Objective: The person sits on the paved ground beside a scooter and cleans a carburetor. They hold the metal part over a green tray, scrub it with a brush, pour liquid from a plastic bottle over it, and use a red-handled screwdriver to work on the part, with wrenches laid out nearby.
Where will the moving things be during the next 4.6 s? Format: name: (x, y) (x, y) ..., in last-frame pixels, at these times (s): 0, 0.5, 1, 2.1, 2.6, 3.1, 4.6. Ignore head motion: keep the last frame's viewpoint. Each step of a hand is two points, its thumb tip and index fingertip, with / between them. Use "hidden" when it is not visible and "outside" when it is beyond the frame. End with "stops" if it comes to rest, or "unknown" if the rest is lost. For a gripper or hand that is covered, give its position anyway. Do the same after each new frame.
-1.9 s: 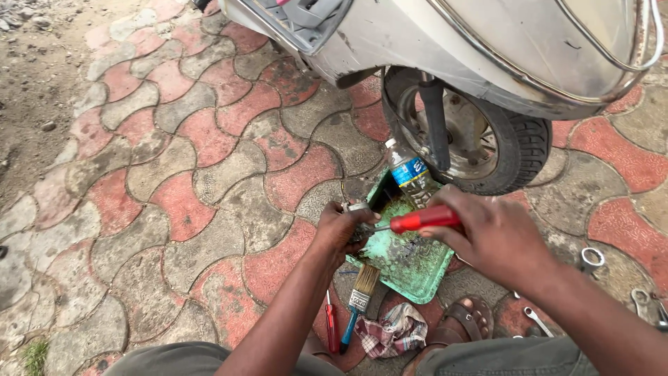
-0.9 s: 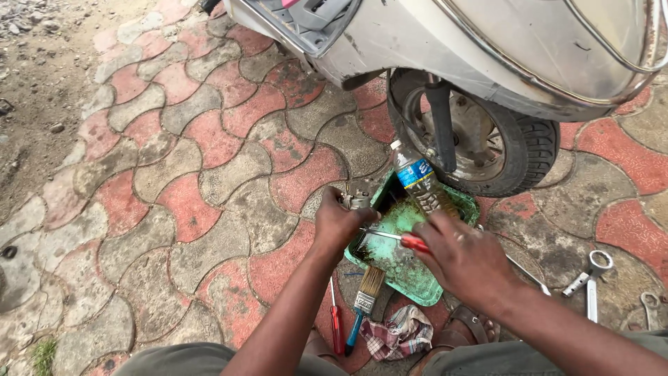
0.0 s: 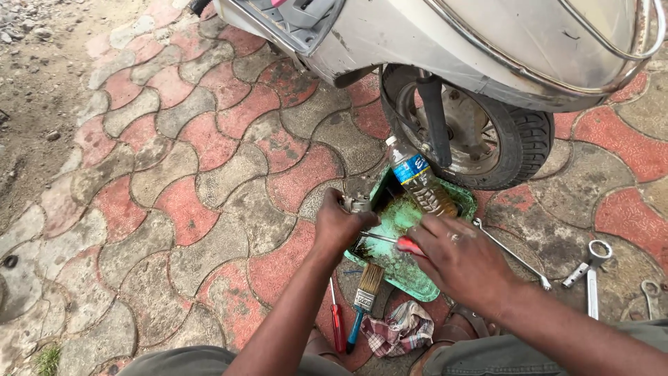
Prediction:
metal carburetor: (357, 210) (359, 212) (361, 215) (356, 204) (422, 223) (396, 213) (310, 195)
large red-handled screwdriver: (405, 244) (408, 244) (404, 252) (405, 251) (452, 225) (404, 270) (360, 265)
left hand: (376, 221)/(347, 199) (379, 222)/(349, 199) (377, 229)/(348, 199) (377, 218)/(348, 193) (431, 252)/(423, 194) (375, 181)/(400, 191) (284, 187)/(299, 170)
right hand: (413, 261)/(414, 223) (411, 255)/(415, 233) (412, 257)/(408, 233) (408, 268)/(405, 243) (424, 233)/(430, 221) (414, 244)/(420, 237) (381, 297)/(371, 250)

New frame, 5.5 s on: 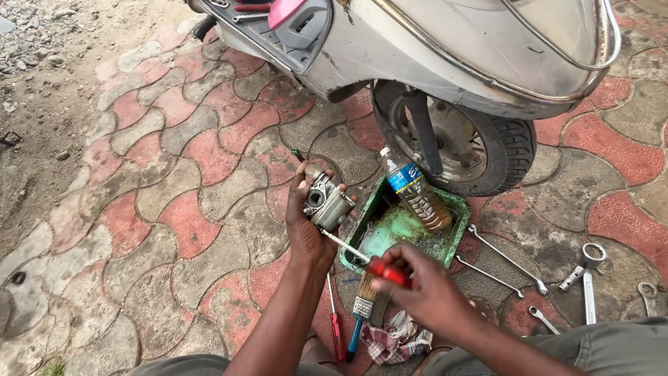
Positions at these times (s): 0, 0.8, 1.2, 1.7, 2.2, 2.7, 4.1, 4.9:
left hand: (305, 183)/(307, 161) (306, 184)/(305, 165) (311, 188)/(310, 167) stops
right hand: (374, 283)/(383, 266) (382, 271)/(381, 271) (383, 264)/(381, 276) (381, 273)/(374, 277) (377, 283)/(383, 268) (378, 273)/(384, 269) (372, 283)/(384, 261) (370, 285)/(385, 265)

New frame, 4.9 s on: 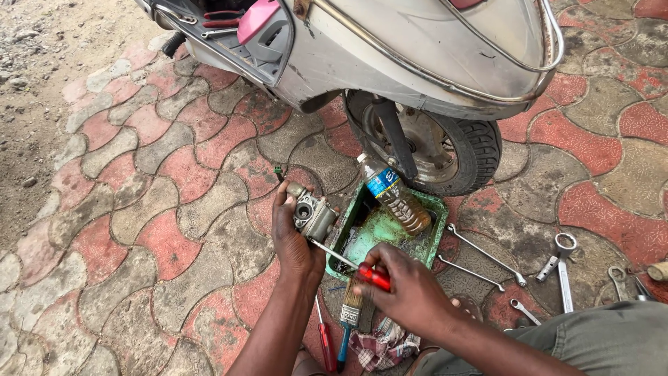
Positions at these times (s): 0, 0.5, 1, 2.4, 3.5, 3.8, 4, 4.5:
metal carburetor: (312, 214) (314, 215) (319, 217) (316, 215) (349, 238) (351, 233) (347, 235) (329, 236)
large red-handled screwdriver: (365, 272) (365, 271) (367, 284) (355, 274) (358, 313) (356, 314) (354, 318) (357, 309)
left hand: (292, 200)/(289, 180) (293, 201)/(289, 180) (293, 196)/(295, 185) (295, 193)/(296, 181) (345, 215)/(347, 200) (347, 213)/(350, 195) (345, 215)/(349, 195) (317, 214)/(326, 193)
right hand: (353, 291)/(368, 270) (357, 282)/(366, 272) (359, 273)/(358, 289) (355, 288)/(347, 255) (353, 319)/(353, 305) (360, 319)/(350, 309) (361, 323)/(344, 314) (359, 325)/(346, 311)

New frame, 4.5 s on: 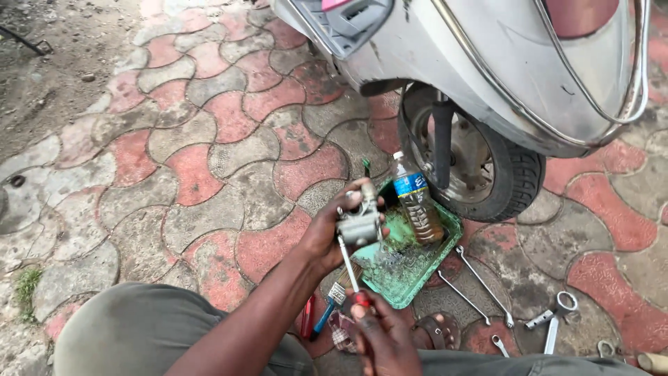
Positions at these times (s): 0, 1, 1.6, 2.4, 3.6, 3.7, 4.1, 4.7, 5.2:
metal carburetor: (359, 222) (389, 267) (327, 215) (329, 215) (352, 237) (376, 259) (404, 274) (376, 270) (333, 218)
large red-handled screwdriver: (360, 299) (390, 305) (342, 300) (348, 293) (402, 304) (409, 288) (430, 301) (418, 298) (348, 297)
left hand: (357, 198)/(367, 183) (381, 242)/(388, 246) (304, 192)/(326, 201) (304, 209)/(322, 209) (343, 207)/(362, 215) (366, 223)/(381, 233) (392, 248)/(365, 233) (373, 237)/(380, 240) (320, 192)/(334, 199)
right hand: (359, 313)/(348, 297) (376, 302)/(400, 281) (336, 321)/(351, 280) (337, 310)/(352, 279) (362, 301)/(383, 288) (376, 284)/(393, 268) (402, 290)/(411, 295) (387, 294)/(394, 282) (348, 319)/(359, 284)

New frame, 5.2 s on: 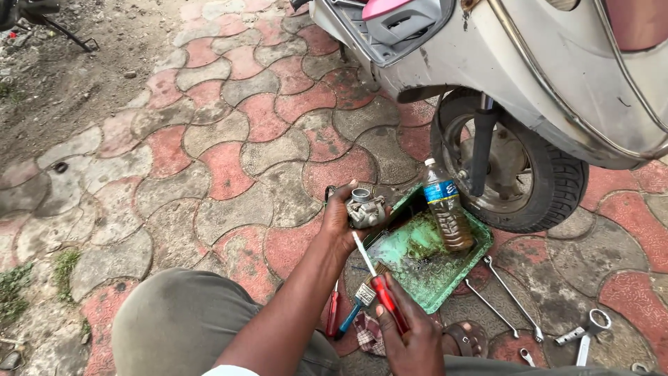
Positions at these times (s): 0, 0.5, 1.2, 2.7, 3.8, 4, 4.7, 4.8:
metal carburetor: (364, 210) (373, 218) (385, 230) (369, 219) (379, 232) (416, 273) (401, 259) (387, 240)
large red-handled screwdriver: (380, 286) (384, 282) (380, 300) (388, 291) (443, 302) (444, 300) (428, 305) (452, 301)
left hand: (354, 184)/(366, 191) (368, 191)/(373, 195) (384, 199)/(389, 205) (371, 195)/(371, 199) (378, 200)/(395, 187) (419, 245)/(438, 219) (403, 226)/(408, 230) (387, 214)/(391, 215)
right hand: (380, 307)/(390, 274) (385, 305)/(390, 268) (376, 305)/(377, 285) (381, 303)/(387, 266) (405, 297)/(420, 285) (414, 285)/(433, 277) (410, 287)/(423, 277) (430, 280)/(437, 272)

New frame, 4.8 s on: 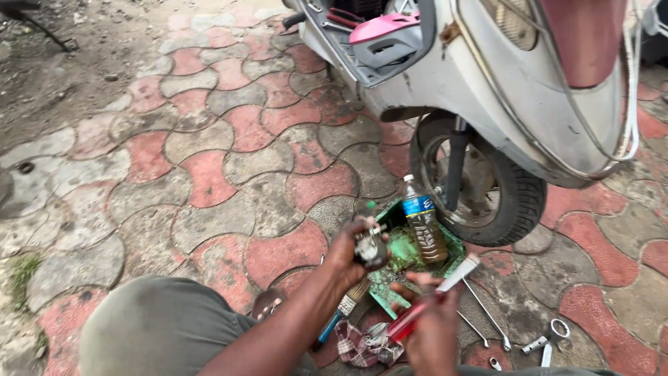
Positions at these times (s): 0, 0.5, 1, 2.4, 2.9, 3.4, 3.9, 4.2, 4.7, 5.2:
metal carburetor: (369, 247) (349, 224) (352, 225) (376, 231) (371, 232) (369, 234) (365, 235) (359, 226) stops
large red-handled screwdriver: (428, 303) (363, 287) (363, 288) (363, 300) (368, 297) (365, 301) (365, 299) (368, 296) (383, 284) (384, 283)
left hand: (370, 221)/(374, 223) (345, 202)/(356, 205) (348, 203)/(351, 206) (378, 212)/(375, 206) (372, 211)/(367, 205) (371, 213)/(367, 206) (366, 212)/(360, 203) (361, 206)/(352, 200) (356, 202)/(360, 205) (358, 203)/(360, 206)
right hand: (409, 283)/(415, 276) (359, 303)/(367, 272) (356, 304)/(363, 271) (370, 303)/(363, 288) (359, 310)/(362, 288) (357, 307)/(363, 284) (366, 298)/(362, 275) (372, 302)/(367, 275) (382, 295)/(385, 266) (384, 293)/(385, 263)

